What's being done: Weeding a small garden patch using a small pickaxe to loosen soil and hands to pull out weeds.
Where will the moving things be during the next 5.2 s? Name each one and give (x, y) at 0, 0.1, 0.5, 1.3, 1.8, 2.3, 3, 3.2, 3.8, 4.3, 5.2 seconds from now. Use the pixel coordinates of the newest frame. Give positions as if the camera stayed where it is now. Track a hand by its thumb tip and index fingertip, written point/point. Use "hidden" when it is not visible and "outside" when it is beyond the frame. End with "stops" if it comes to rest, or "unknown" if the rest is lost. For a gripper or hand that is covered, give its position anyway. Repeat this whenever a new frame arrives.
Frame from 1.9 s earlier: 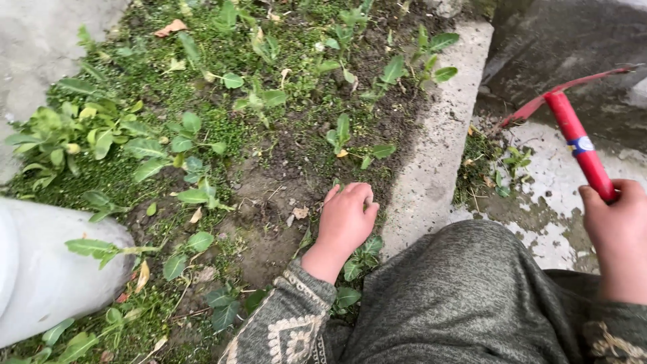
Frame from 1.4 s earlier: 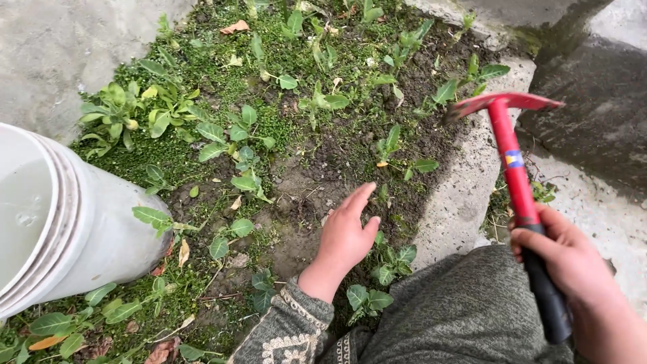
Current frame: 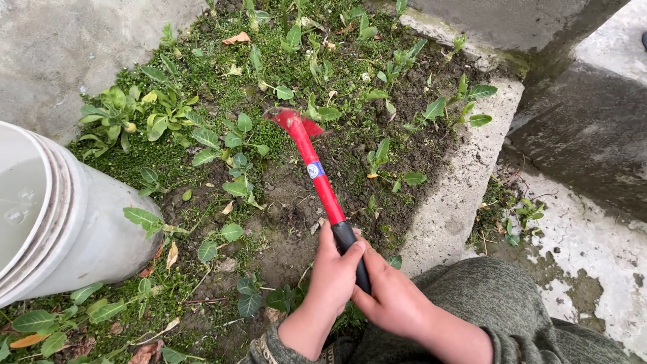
small red pickaxe with black grip: (315, 172) (316, 165) (260, 128) (263, 146) (267, 156) (272, 158) (278, 148) (269, 144) (268, 158) (273, 156) (268, 167)
left hand: (361, 243)/(351, 226) (352, 238)/(341, 213) (293, 187)/(274, 163) (283, 188)/(265, 174) (290, 199)/(273, 184) (292, 203)/(273, 186) (297, 205)/(275, 184) (288, 189)/(268, 176) (294, 200)/(273, 188) (298, 203)/(274, 191) (290, 211)/(283, 202)
right hand: (351, 288)/(354, 240) (350, 296)/(351, 241) (406, 289)/(395, 272) (403, 289)/(392, 277) (404, 289)/(392, 277) (407, 291)/(395, 281) (414, 292)/(402, 284) (413, 294)/(401, 285) (412, 298)/(400, 289) stops

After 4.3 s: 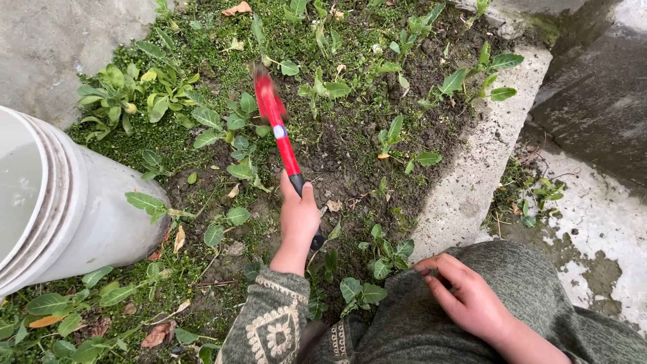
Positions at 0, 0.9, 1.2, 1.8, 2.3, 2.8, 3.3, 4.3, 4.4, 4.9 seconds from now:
small red pickaxe with black grip: (280, 134) (275, 146) (277, 130) (298, 140) (283, 150) (285, 150) (278, 151) (286, 131) (283, 130) (281, 135)
left hand: (307, 184)/(282, 171) (298, 192)/(291, 182) (306, 189)/(277, 174) (322, 203)/(294, 182) (306, 206)/(281, 190) (309, 201)/(286, 186) (303, 200)/(281, 188) (312, 200)/(286, 178) (310, 190)/(284, 174) (308, 203)/(282, 182)

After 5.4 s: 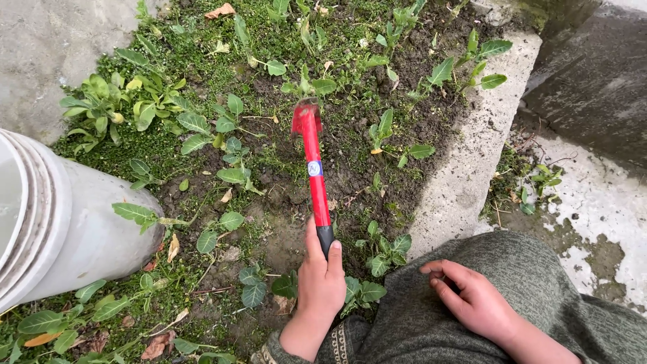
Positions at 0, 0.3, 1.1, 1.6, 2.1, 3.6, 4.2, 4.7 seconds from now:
small red pickaxe with black grip: (314, 170) (318, 165) (505, 138) (490, 158) (482, 163) (452, 177) stops
clump of small green weeds: hidden hidden hidden hidden hidden (290, 162) (331, 182) (439, 213)
left hand: (335, 242)/(312, 216) (359, 242)/(334, 214) (292, 175)/(283, 158) (363, 158)/(361, 142) (293, 165)/(285, 150) (282, 167)/(277, 157) (324, 191)/(326, 180) (436, 219)/(447, 194)
right hand: (434, 283)/(422, 271) (395, 293)/(382, 267) (456, 254)/(455, 246) (456, 263)/(451, 255) (448, 255)/(440, 247) (432, 242)/(427, 231) (435, 246)/(427, 233) (427, 235)/(435, 186)

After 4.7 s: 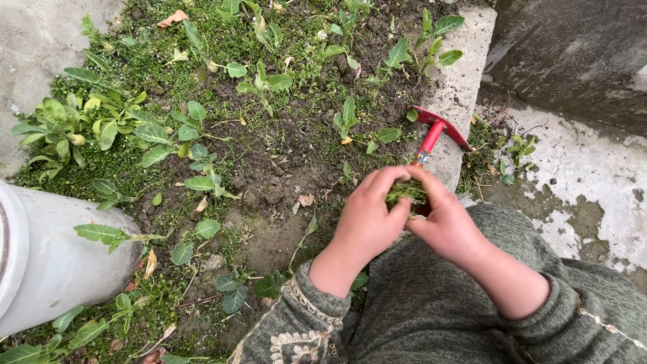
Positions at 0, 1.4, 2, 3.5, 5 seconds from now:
thin green weed sprig: hidden hidden (221, 167) (374, 196) hidden
left hand: (403, 199)/(410, 174) (229, 174)/(223, 158) (222, 173)/(221, 171) (360, 193)/(368, 189) (360, 191)/(347, 214)
right hand: (399, 217)/(401, 168) (425, 234)/(413, 218) (422, 233)/(410, 221) (418, 213)/(404, 203) (572, 118)/(572, 114)

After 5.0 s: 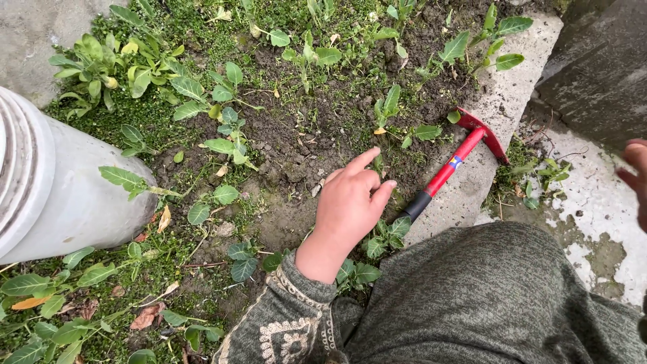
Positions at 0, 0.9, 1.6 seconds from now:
left hand: (396, 182)/(377, 203) (328, 172)/(330, 132) (366, 188)/(371, 160)
right hand: (629, 146)/(629, 142) (424, 229)/(424, 207) (416, 226)/(411, 201)

